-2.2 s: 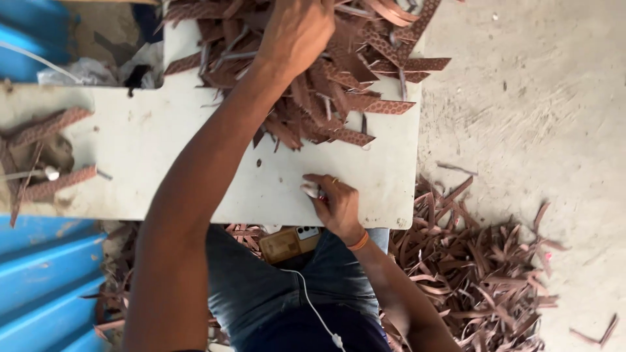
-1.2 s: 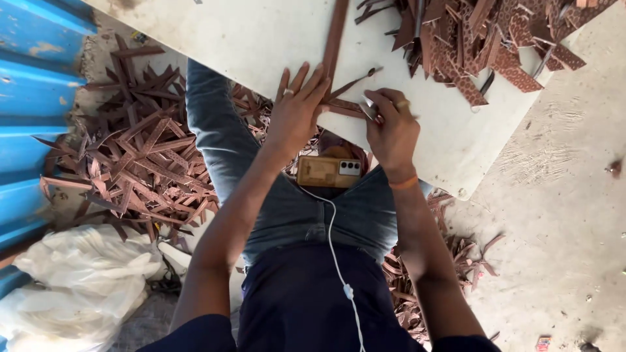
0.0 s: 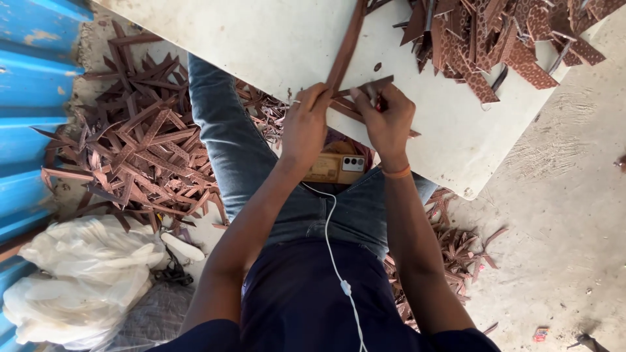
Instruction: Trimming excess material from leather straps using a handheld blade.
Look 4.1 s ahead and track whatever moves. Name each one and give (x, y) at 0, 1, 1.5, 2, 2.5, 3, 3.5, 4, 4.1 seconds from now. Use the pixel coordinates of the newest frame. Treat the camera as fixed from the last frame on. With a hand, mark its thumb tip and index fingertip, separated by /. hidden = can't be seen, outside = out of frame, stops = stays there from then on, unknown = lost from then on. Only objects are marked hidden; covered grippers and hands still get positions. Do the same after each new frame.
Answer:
small metal snips with red handle: (374, 97) (367, 109) (357, 105) (352, 101) stops
V-shaped brown leather strap: (335, 83) (347, 87) stops
left hand: (327, 106)/(329, 90) (336, 92)/(339, 89) (339, 106)/(336, 99) (336, 118)/(342, 100) (336, 105)/(334, 100) (337, 115)/(338, 100) (337, 108)/(337, 99) (336, 99)/(336, 93) (338, 99)/(337, 95)
right hand: (354, 91)/(362, 93) (357, 106)/(365, 95) stops

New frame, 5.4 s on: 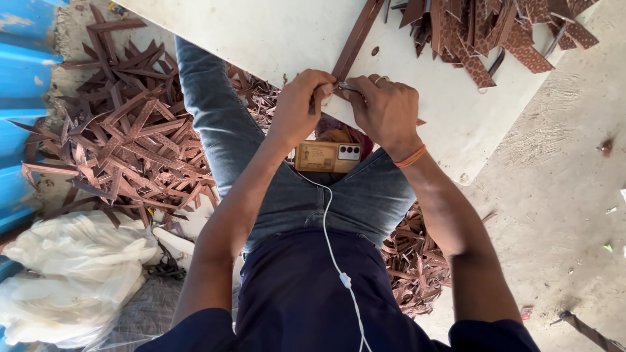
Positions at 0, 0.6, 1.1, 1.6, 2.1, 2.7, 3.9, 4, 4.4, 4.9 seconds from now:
small metal snips with red handle: (345, 87) (348, 93) (342, 91) (354, 99) (336, 124) hidden hidden hidden (313, 47) (341, 110)
V-shaped brown leather strap: (339, 75) (340, 78) (337, 78) (336, 81) (305, 95) (131, 200) hidden hidden hidden hidden
V-shaped brown leather strap: hidden hidden hidden hidden hidden hidden hidden hidden (326, 62) (297, 66)
left hand: (325, 82)/(330, 80) (315, 94)/(316, 87) (314, 88)/(316, 87) (302, 87)/(309, 90) (211, 115)/(213, 117) (278, 117)/(277, 112) (304, 115)/(301, 112) (303, 117)/(301, 114) (316, 144)/(317, 137) (273, 80)/(271, 72)
right hand: (348, 88)/(353, 86) (342, 94)/(352, 84) (337, 93)/(348, 89) (342, 103)/(357, 88) (348, 121)/(340, 112) (379, 53)/(379, 33) unknown

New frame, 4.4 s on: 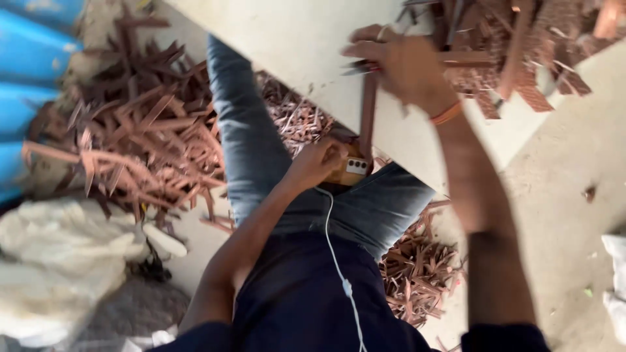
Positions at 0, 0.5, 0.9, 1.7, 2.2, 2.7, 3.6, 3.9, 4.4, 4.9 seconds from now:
small metal snips with red handle: (362, 67) (375, 130) (400, 129) (389, 124) (378, 123) (371, 117) (377, 118) (373, 114) (378, 124) (368, 116)
V-shaped brown leather strap: (372, 83) (343, 82) (353, 94) (362, 95) stops
left hand: (340, 158)/(341, 151) (320, 92)/(319, 85) (354, 114)/(351, 101) (352, 105)/(351, 101) (359, 103)/(356, 102) (360, 104)/(354, 104) (354, 103)/(355, 100) (353, 103)/(355, 103) (352, 111)/(353, 108) (352, 107)/(349, 105)
right hand: (373, 68)/(350, 50) (370, 126)/(368, 111) (388, 126)/(389, 112) (378, 119)/(376, 111) (378, 124)/(382, 111) (374, 120)/(377, 112) (377, 119)/(381, 109) (376, 119)/(377, 109) (379, 121)/(379, 112) (371, 119)/(373, 118)

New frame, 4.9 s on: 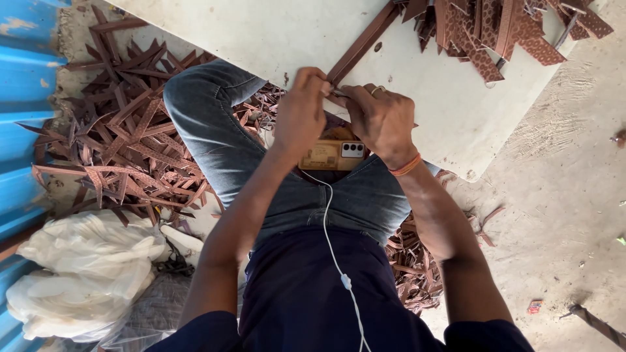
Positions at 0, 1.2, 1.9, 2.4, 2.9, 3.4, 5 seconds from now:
small metal snips with red handle: (341, 94) (348, 100) (342, 96) (342, 93) (340, 92) (340, 93) (412, 90)
left hand: (325, 87)/(323, 86) (316, 94)/(315, 86) (318, 88)/(313, 88) (315, 90)/(313, 90) (301, 86)/(307, 94) (295, 88)/(306, 89) (351, 195)/(360, 180)
right hand: (345, 96)/(347, 95) (348, 103)/(349, 92) (344, 97)/(347, 93) (342, 94)/(349, 89) (338, 95)/(348, 88) (335, 94)/(347, 95) (401, 82)/(398, 82)

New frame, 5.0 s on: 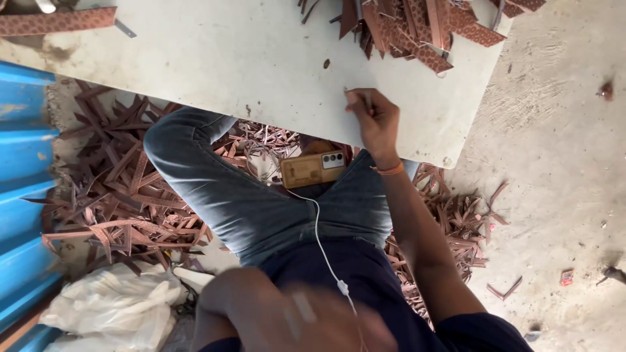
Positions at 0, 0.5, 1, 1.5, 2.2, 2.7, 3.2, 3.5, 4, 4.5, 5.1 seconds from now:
small metal snips with red handle: (362, 101) (353, 105) (416, 32) (368, 83) (319, 83) (317, 104) (317, 118) (310, 114) (301, 109) (307, 112) (301, 108)
V-shaped brown leather strap: hidden hidden hidden (347, 6) (285, 91) stops
left hand: (272, 226)/(284, 208) (261, 2)/(299, 2) unknown
right hand: (350, 96)/(348, 96) (337, 100)/(342, 99) (404, 30)/(412, 20) (365, 68)/(359, 55) (304, 85)/(324, 93) (295, 106)/(299, 105) (302, 123)/(308, 98) (304, 116)/(306, 101) (297, 111)/(302, 104) (305, 112)/(306, 102) (305, 112)/(302, 102)

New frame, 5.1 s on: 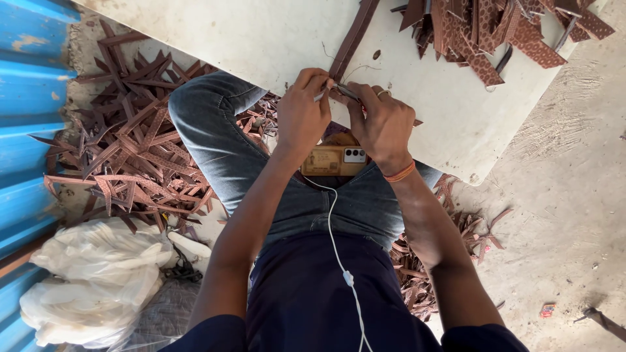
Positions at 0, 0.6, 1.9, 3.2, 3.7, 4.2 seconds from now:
left hand: (329, 86)/(327, 82) (321, 86)/(321, 86) (321, 87)/(322, 82) (323, 106)/(325, 89) (318, 82)/(317, 80) (313, 74)/(314, 76)
right hand: (352, 99)/(353, 87) (353, 99)/(355, 89) (347, 97)/(352, 88) (342, 92)/(355, 88) (348, 97)/(360, 89) (338, 96)/(350, 91)

